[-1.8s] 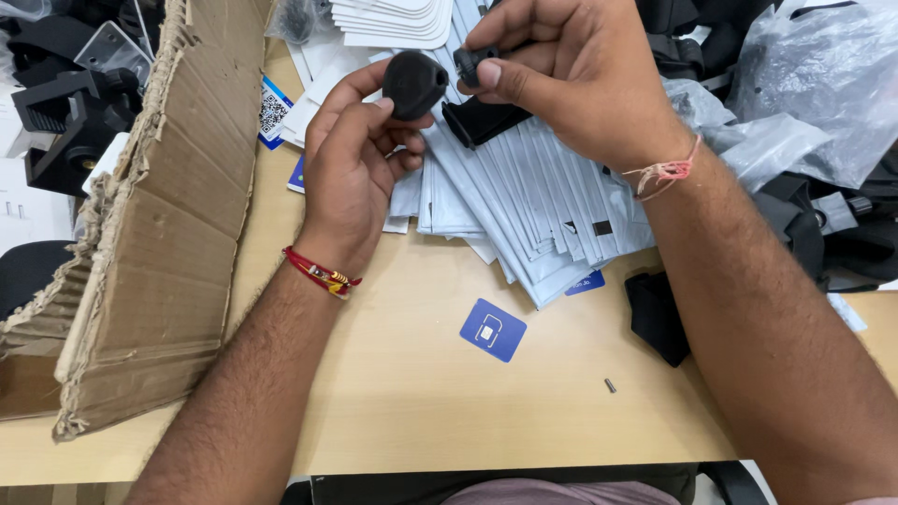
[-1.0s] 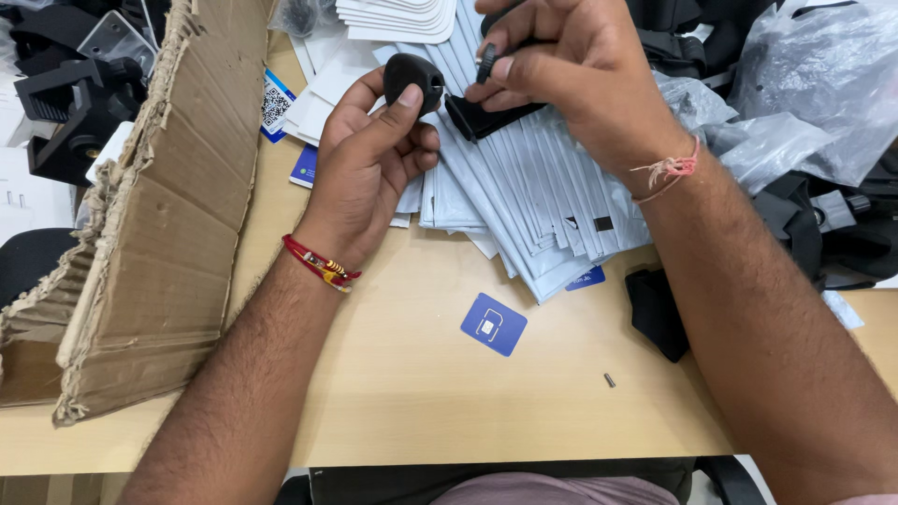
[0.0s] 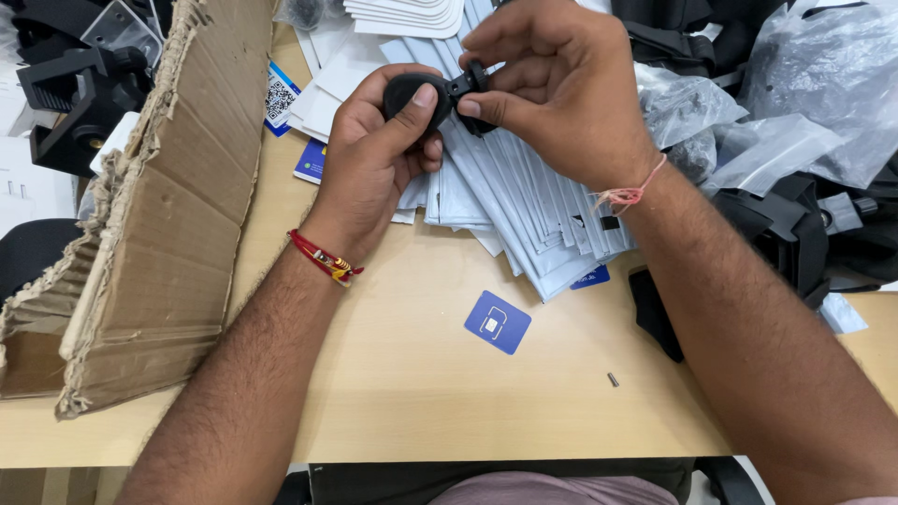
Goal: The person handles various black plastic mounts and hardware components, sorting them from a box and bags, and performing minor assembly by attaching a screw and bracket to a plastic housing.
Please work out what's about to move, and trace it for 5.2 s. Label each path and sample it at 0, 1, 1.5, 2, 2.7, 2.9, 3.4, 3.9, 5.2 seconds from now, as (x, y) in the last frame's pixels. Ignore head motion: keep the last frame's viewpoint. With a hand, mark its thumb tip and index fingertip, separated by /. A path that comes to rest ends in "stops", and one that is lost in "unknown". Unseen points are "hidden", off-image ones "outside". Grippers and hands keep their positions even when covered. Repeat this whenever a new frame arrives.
round black plastic housing: (417, 98) (414, 90) (429, 96) (401, 66) outside hidden hidden hidden hidden
black strap with plastic mount: (481, 123) (481, 123) (481, 123) (481, 123) (481, 123) (481, 123) (545, 54) (458, 81) (449, 94)
left hand: (428, 91)/(437, 83) (407, 82)/(426, 59) (458, 154)/(427, 36) (407, 128)/(372, 35) (424, 112)/(401, 65) (415, 101)/(403, 58) (443, 137)/(431, 95) (447, 115)/(425, 76) (433, 95)/(402, 70)
right hand: (471, 97)/(477, 56) (460, 97)/(474, 49) (442, 120)/(446, 64) (423, 85)/(436, 51) (55, 138)/(14, 103) (233, 114)/(198, 80) (538, 113)/(550, 15) (470, 125)/outside (463, 100)/(449, 19)

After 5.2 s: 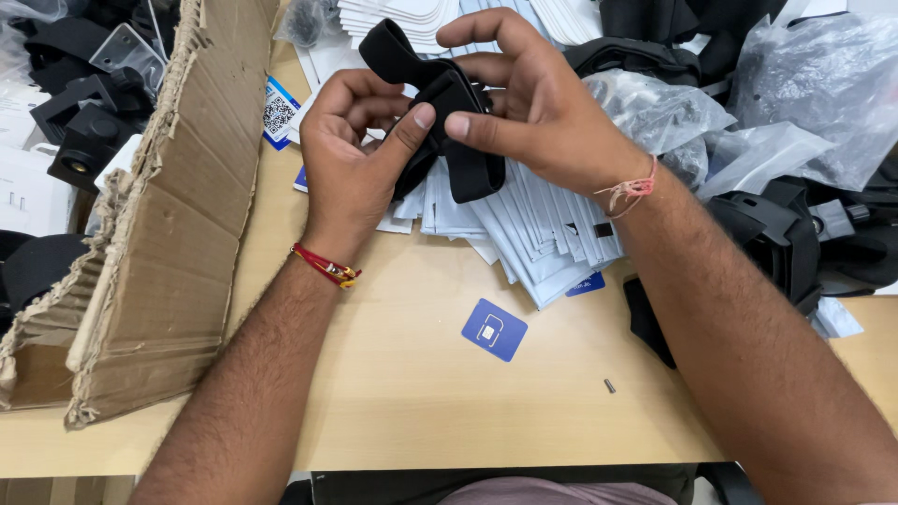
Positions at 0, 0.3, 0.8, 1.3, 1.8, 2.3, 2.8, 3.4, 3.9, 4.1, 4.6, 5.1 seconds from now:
black strap with plastic mount: (442, 109) (435, 109) (445, 123) (439, 123) (416, 119) (419, 118) (435, 115) (441, 80) (457, 69) (447, 91) (426, 110) (428, 105)
left hand: (428, 110)/(398, 87) (434, 123)/(415, 77) (415, 148)/(417, 125) (440, 128)/(400, 81) (417, 107)/(404, 77) (438, 125)/(412, 101) (420, 148)/(388, 56) (429, 126)/(404, 107) (420, 135)/(421, 102) (439, 124)/(421, 102) (435, 124)/(417, 89) (431, 121)/(421, 91)
right hand: (455, 115)/(441, 40) (453, 127)/(446, 39) (465, 110)/(444, 62) (458, 104)/(451, 63) (474, 159)/(441, 134) (445, 149)/(435, 117) (454, 133)/(453, 80) (446, 99)/(470, 52) (462, 86)/(491, 51) (454, 94)/(480, 70) (481, 64)/(444, 81) (452, 124)/(439, 70)

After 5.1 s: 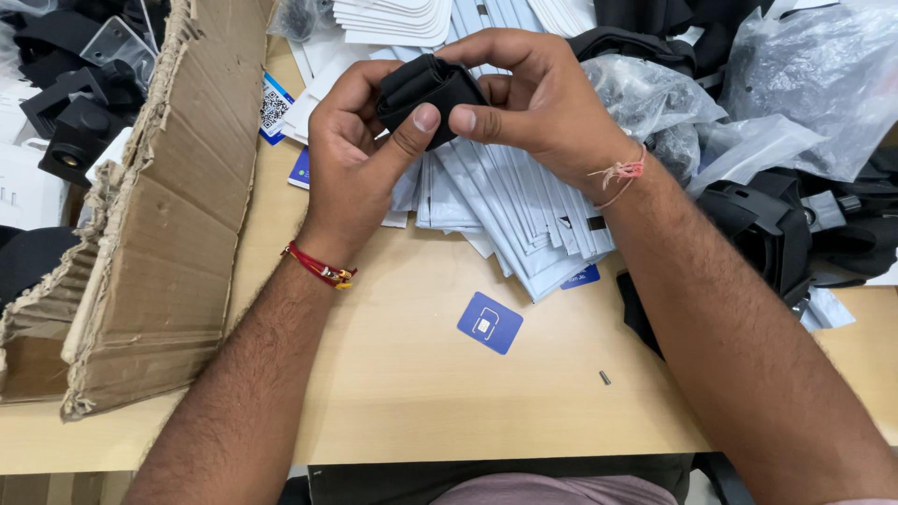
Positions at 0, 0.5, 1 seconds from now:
black strap with plastic mount: (427, 98) (420, 102) (387, 73)
left hand: (430, 115)/(420, 85) (422, 114)/(424, 82) (356, 75)/(390, 68)
right hand: (450, 118)/(437, 63) (458, 117)/(439, 63) (407, 120)/(427, 26)

